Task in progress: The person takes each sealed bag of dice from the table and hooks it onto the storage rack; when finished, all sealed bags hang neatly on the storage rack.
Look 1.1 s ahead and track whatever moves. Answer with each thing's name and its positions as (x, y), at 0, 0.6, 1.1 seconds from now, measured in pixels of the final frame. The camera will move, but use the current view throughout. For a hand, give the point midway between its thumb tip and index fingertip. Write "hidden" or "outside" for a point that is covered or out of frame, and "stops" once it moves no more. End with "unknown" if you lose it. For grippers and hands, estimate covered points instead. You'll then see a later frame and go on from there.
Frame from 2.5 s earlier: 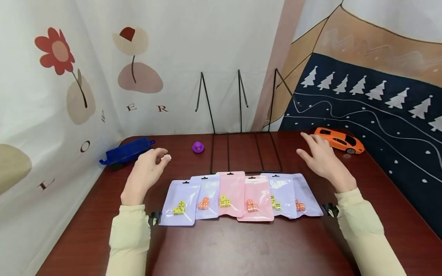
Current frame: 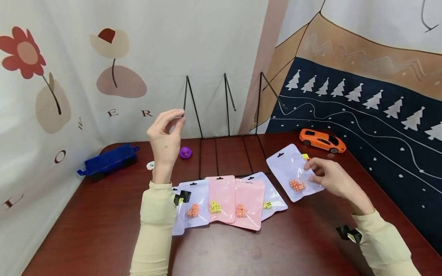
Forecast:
lavender bag of orange dice: (294, 172) (290, 142) (288, 134)
right hand: (302, 175) (303, 151) (299, 143)

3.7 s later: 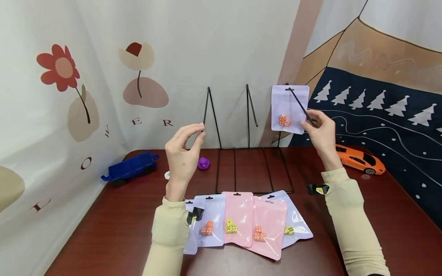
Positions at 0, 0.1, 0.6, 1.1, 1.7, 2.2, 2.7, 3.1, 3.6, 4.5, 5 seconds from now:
lavender bag of yellow dice: (288, 218) (288, 218) (288, 218) (288, 218) (288, 218) (288, 218) (290, 217) (294, 213) (299, 203) (305, 172) (315, 156)
right hand: (298, 116) (299, 117) (301, 131) (298, 161) (294, 209) (294, 219) (292, 220) (298, 213) (304, 203) (317, 178) (328, 165)

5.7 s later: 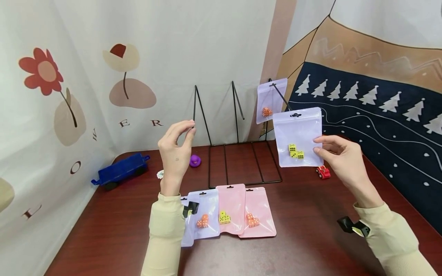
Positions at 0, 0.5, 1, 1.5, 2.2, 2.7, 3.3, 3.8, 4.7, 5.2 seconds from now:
lavender bag of yellow dice: (298, 137) (294, 133) (289, 129) (284, 121) (277, 112) (275, 106) (273, 104) stops
right hand: (309, 145) (303, 140) (298, 135) (291, 127) (285, 118) (282, 114) (282, 113) (286, 114) (266, 147) (262, 169)

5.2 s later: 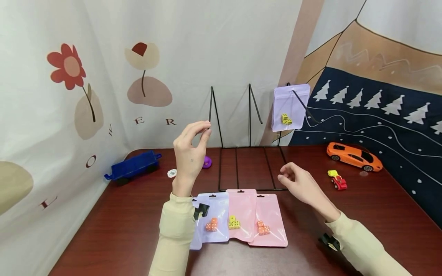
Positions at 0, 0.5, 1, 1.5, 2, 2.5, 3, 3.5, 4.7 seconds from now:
pink bag of orange dice: (268, 220) (268, 220) (268, 220) (268, 219) (270, 218) (273, 207) (276, 190) (272, 175) (268, 149)
right hand: (275, 175) (276, 206) (275, 224) (275, 226) (276, 224) (282, 210) (284, 196) (284, 184) (278, 160)

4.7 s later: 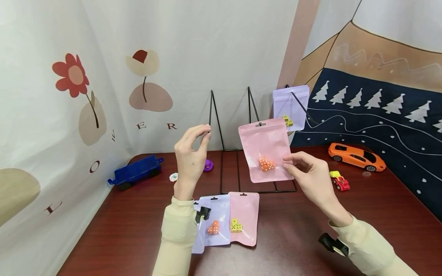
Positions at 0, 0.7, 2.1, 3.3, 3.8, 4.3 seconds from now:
pink bag of orange dice: (267, 150) (262, 139) (253, 117) (249, 112) stops
right hand: (277, 161) (272, 149) (260, 127) (263, 127) (251, 148) (257, 179)

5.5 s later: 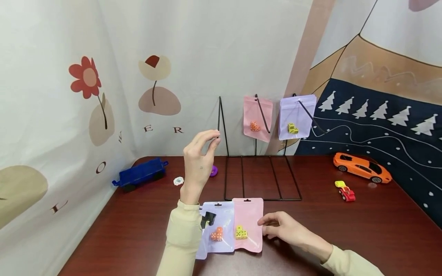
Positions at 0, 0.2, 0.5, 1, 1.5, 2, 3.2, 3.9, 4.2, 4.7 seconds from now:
pink bag of yellow dice: (248, 225) (251, 219) (257, 213) (259, 206) (260, 194) (266, 178) (271, 159) (268, 152) (267, 148) (265, 140)
right hand: (253, 228) (257, 222) (262, 216) (264, 209) (268, 198) (276, 184) (281, 165) (276, 158) (274, 154) (272, 145)

